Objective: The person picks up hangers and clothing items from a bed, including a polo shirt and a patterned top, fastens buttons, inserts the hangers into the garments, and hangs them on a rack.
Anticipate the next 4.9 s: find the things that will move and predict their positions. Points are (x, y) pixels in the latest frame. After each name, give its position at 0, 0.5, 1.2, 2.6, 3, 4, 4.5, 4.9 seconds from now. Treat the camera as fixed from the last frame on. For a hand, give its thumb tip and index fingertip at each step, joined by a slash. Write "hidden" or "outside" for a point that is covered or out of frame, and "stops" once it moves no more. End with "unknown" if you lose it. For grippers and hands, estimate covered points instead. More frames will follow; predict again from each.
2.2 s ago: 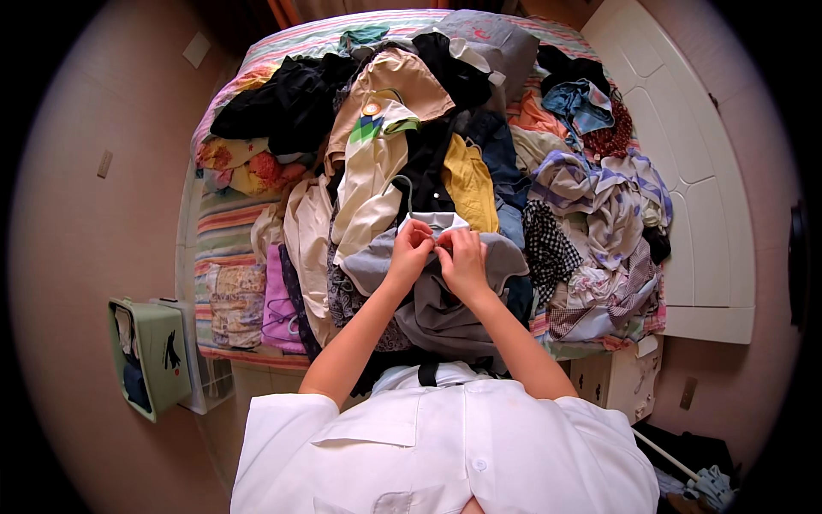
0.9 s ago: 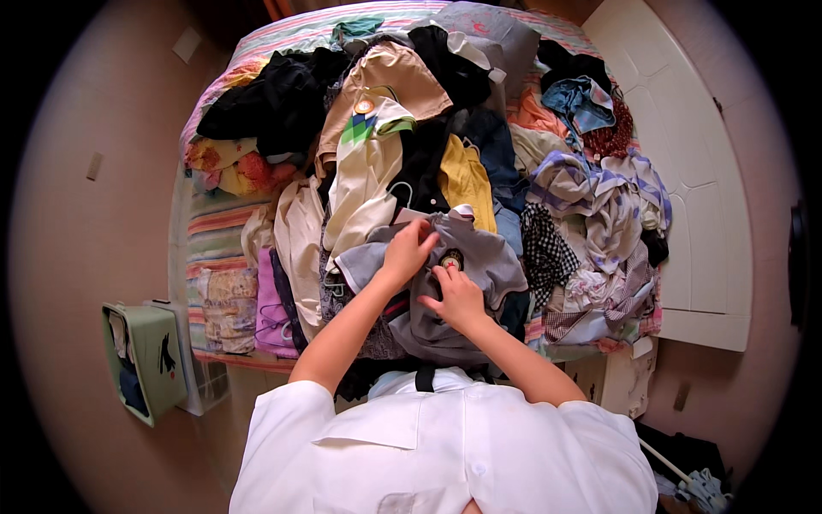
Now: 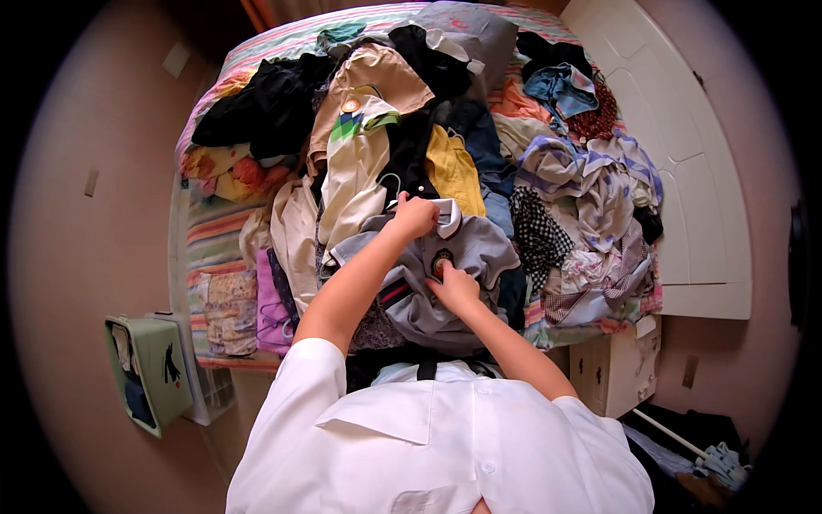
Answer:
left hand: (430, 225)/(430, 222) (431, 219)/(428, 213) (444, 256)/(429, 248) (413, 237)/(415, 230) (419, 237)/(420, 228) (397, 232)/(388, 223) (385, 239)/(377, 226) (362, 225)/(357, 222)
right hand: (428, 281)/(446, 271) (444, 286)/(447, 288) (437, 227)/(437, 222) (448, 225)/(444, 221) (450, 232)/(448, 231) (451, 216)/(450, 203) (462, 234)/(468, 227) (478, 218)/(488, 218)

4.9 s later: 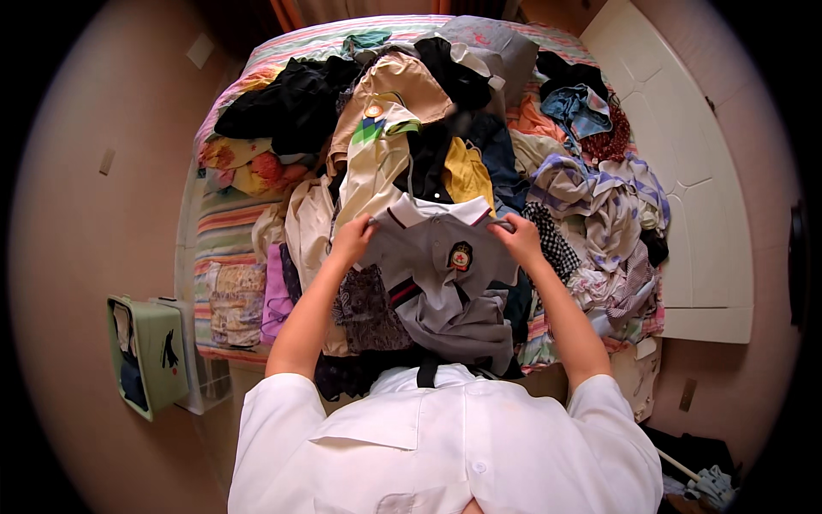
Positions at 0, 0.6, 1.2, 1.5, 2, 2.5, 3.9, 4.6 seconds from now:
gray polo shirt with white collar: (439, 272) (446, 265) (439, 266) (439, 258) (442, 254) (533, 335) outside outside
mint green hanger: (411, 195) (471, 176) (419, 170) (419, 160) (424, 159) (612, 326) outside outside
left hand: (376, 226)/(372, 222) (351, 206)/(351, 194) (394, 180)/(384, 178) (390, 170)/(383, 165) (389, 169)/(383, 164) (578, 280)/(584, 274) outside outside
right hand: (490, 226)/(499, 228) (518, 199)/(519, 190) (529, 202)/(537, 196) (557, 189)/(556, 197) (574, 227)/(576, 225) (612, 360)/(625, 326) outside outside

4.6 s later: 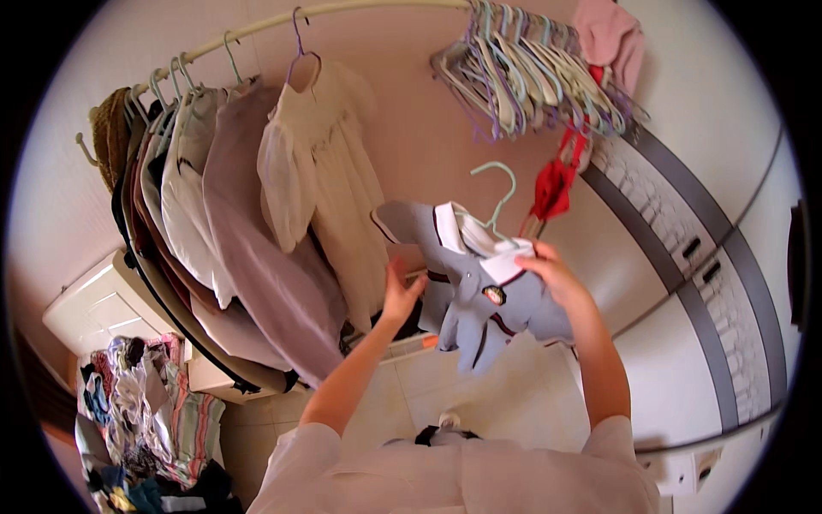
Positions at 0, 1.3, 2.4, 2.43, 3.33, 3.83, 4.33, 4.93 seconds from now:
gray polo shirt with white collar: (475, 289) (377, 137) (294, 161) (290, 163) (309, 153) stops
mint green hanger: (489, 229) (351, 22) (277, 71) (275, 71) (286, 67) (286, 67) (286, 67) hidden
purple hanger: hidden (476, 87) (476, 87) (476, 87) (476, 87) (456, 71) (489, 120) (254, 237)
left hand: (436, 278)/(410, 256) (389, 70)/(349, 38) (270, 126)/(265, 91) (270, 125)/(265, 91) (455, 99)/(456, 93) (474, 74)/(471, 68) (504, 183)/(488, 143) (397, 376)/(360, 346)
right hand: (524, 263)/(517, 248) (356, 53)/(359, 52) (279, 89)/(273, 87) (279, 85)/(272, 84) (462, 69)/(451, 56) (517, 94)/(511, 84) (507, 144)/(478, 136) (384, 379)/(291, 299)

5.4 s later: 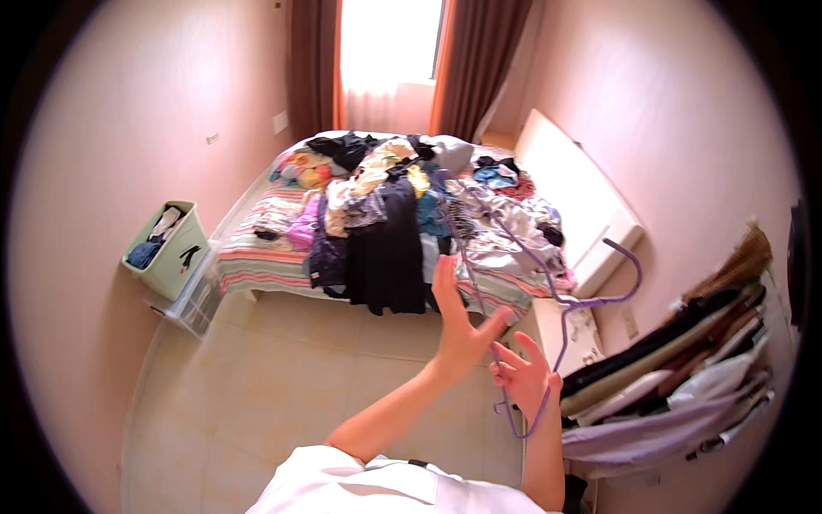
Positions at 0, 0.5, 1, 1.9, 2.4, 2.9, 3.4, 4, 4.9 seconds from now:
purple hanger: (514, 308) (395, 251) (410, 222) (422, 217) (430, 200) (414, 204) (426, 188) (425, 179) (417, 168)
cream top with green and navy pattern: (366, 177) (366, 177) (366, 177) (379, 176) (386, 157) (393, 193) (396, 186) (400, 204) (396, 162)
left hand: (503, 311)/(463, 270) (368, 252)/(373, 253) (399, 230)/(398, 234) (371, 212)/(358, 204) (393, 193)/(390, 196) (373, 186)/(367, 188) (401, 193)/(401, 192) (389, 189)/(384, 192) (400, 162)/(399, 157)
right hand: (560, 373)/(517, 334) (438, 261)/(427, 254) (437, 205)/(432, 212) (442, 203)/(437, 208) (441, 190)/(436, 193) (432, 187)/(429, 192) (446, 173)/(448, 178) (435, 169)/(438, 171) (424, 160)/(426, 163)

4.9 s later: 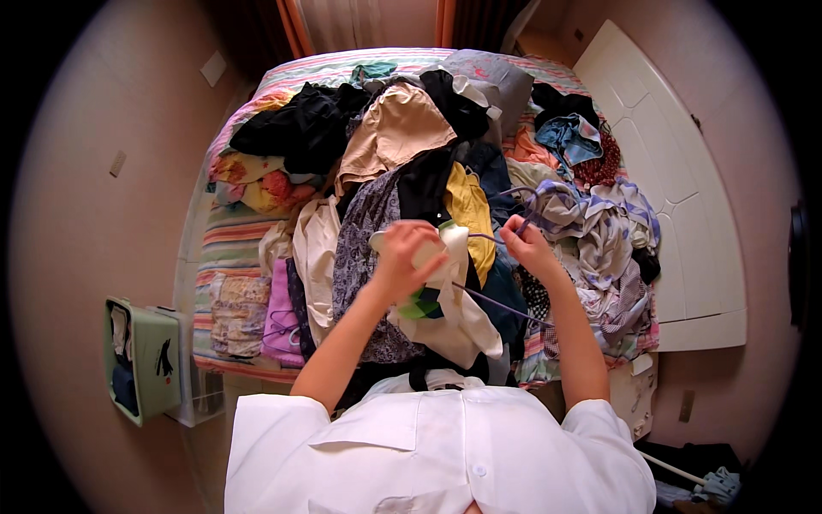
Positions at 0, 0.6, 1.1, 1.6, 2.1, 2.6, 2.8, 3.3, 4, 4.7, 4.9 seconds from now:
purple hanger: (485, 263) (487, 259) (486, 250) (485, 258) (487, 261) (462, 280) (465, 279) (460, 287) (460, 287) (468, 285) (484, 286)
cream top with green and navy pattern: (439, 293) (428, 270) (428, 259) (423, 271) (426, 263) (412, 272) (415, 269) (402, 278) (403, 281) (422, 267) (439, 264)
left hand: (444, 257)/(437, 238) (363, 216)/(366, 218) (360, 233)/(362, 225) (359, 241)/(363, 228) (359, 234)/(362, 223) (392, 269)/(385, 252) (382, 268)/(379, 257) (377, 248)/(382, 244) (385, 252)/(384, 242) (395, 257)/(396, 252) (436, 264)/(424, 244)
right hand: (501, 232)/(505, 239) (536, 225)/(538, 236) (542, 218)/(542, 230) (537, 227)/(539, 238) (537, 233)/(538, 242) (485, 250)/(486, 256) (493, 251)/(500, 243) (395, 259)/(391, 245) (420, 237)/(428, 239) (507, 255)/(510, 251) (502, 274)/(506, 273)

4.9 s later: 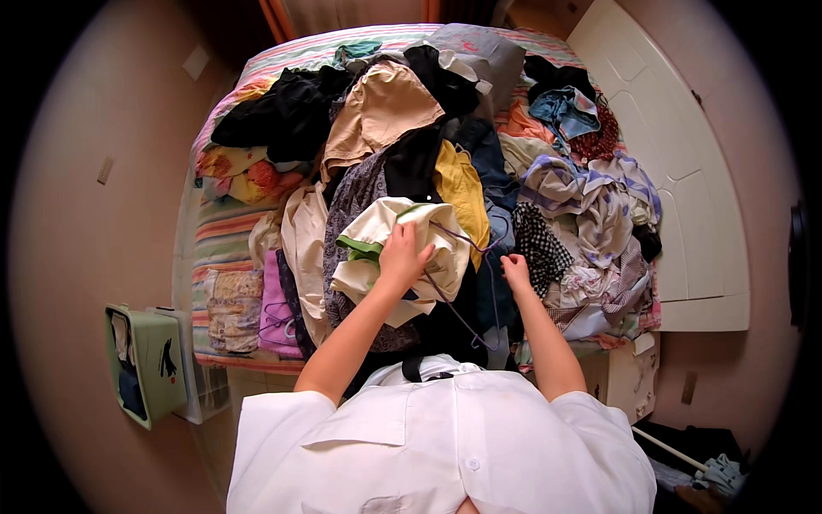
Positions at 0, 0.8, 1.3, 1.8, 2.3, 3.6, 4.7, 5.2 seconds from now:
purple hanger: (464, 267) (415, 239) (395, 212) (357, 227) (339, 256) (346, 232) (393, 257) (395, 259)
cream top with green and navy pattern: (405, 261) (363, 256) (365, 272) (354, 279) (356, 277) (382, 254) (403, 293) (402, 297)
left hand: (408, 253)/(394, 234) (409, 230)/(413, 218) (362, 211)/(361, 205) (308, 240)/(316, 246) (283, 268)/(286, 273) (303, 236)/(310, 252) (390, 280)/(395, 265) (390, 271)/(388, 266)
right hand: (481, 253)/(485, 251) (425, 220)/(419, 216) (474, 213)/(470, 209) (384, 241)/(387, 235) (420, 226)/(418, 224) (391, 213)/(395, 206) (420, 285)/(408, 276) (409, 286)/(405, 280)

